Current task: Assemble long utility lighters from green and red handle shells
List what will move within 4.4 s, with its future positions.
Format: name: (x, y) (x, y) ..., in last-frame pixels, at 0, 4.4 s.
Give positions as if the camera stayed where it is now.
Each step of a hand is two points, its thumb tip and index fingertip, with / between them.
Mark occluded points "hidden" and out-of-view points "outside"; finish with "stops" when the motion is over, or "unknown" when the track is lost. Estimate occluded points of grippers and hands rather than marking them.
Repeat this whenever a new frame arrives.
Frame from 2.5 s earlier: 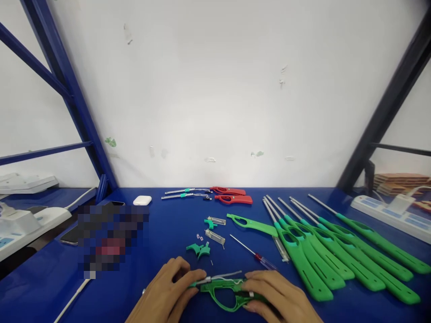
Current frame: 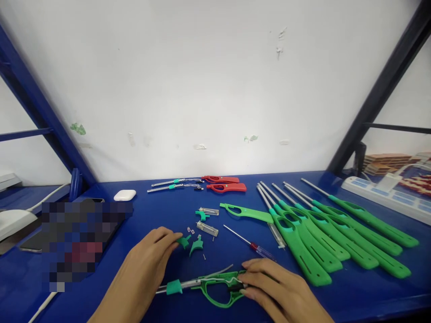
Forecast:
teal plastic trigger: (184, 241) (227, 292)
clear fuel tank: (207, 229) (216, 214)
right hand: (249, 290)/(235, 281) (216, 220)/(223, 217)

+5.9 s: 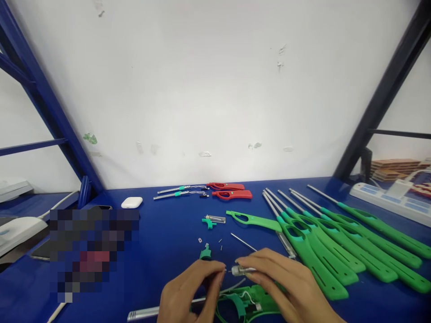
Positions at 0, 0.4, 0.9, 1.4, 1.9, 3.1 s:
clear fuel tank: (246, 270) (243, 277) (245, 289) (269, 253) (260, 275) (257, 281)
right hand: (252, 274)/(238, 268) (254, 278)/(234, 272) (268, 280)/(237, 278) (273, 259)/(261, 253) (262, 274)/(249, 269) (252, 295)/(248, 271)

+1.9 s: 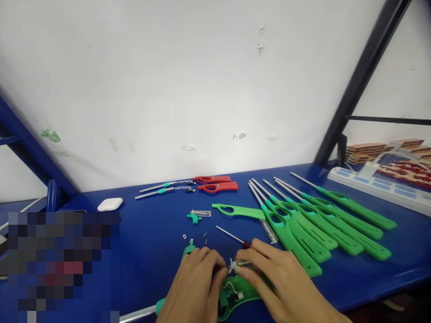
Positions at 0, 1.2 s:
left hand: (217, 264)/(225, 277) (213, 277)/(226, 271)
right hand: (243, 265)/(232, 261) (234, 286)/(232, 263)

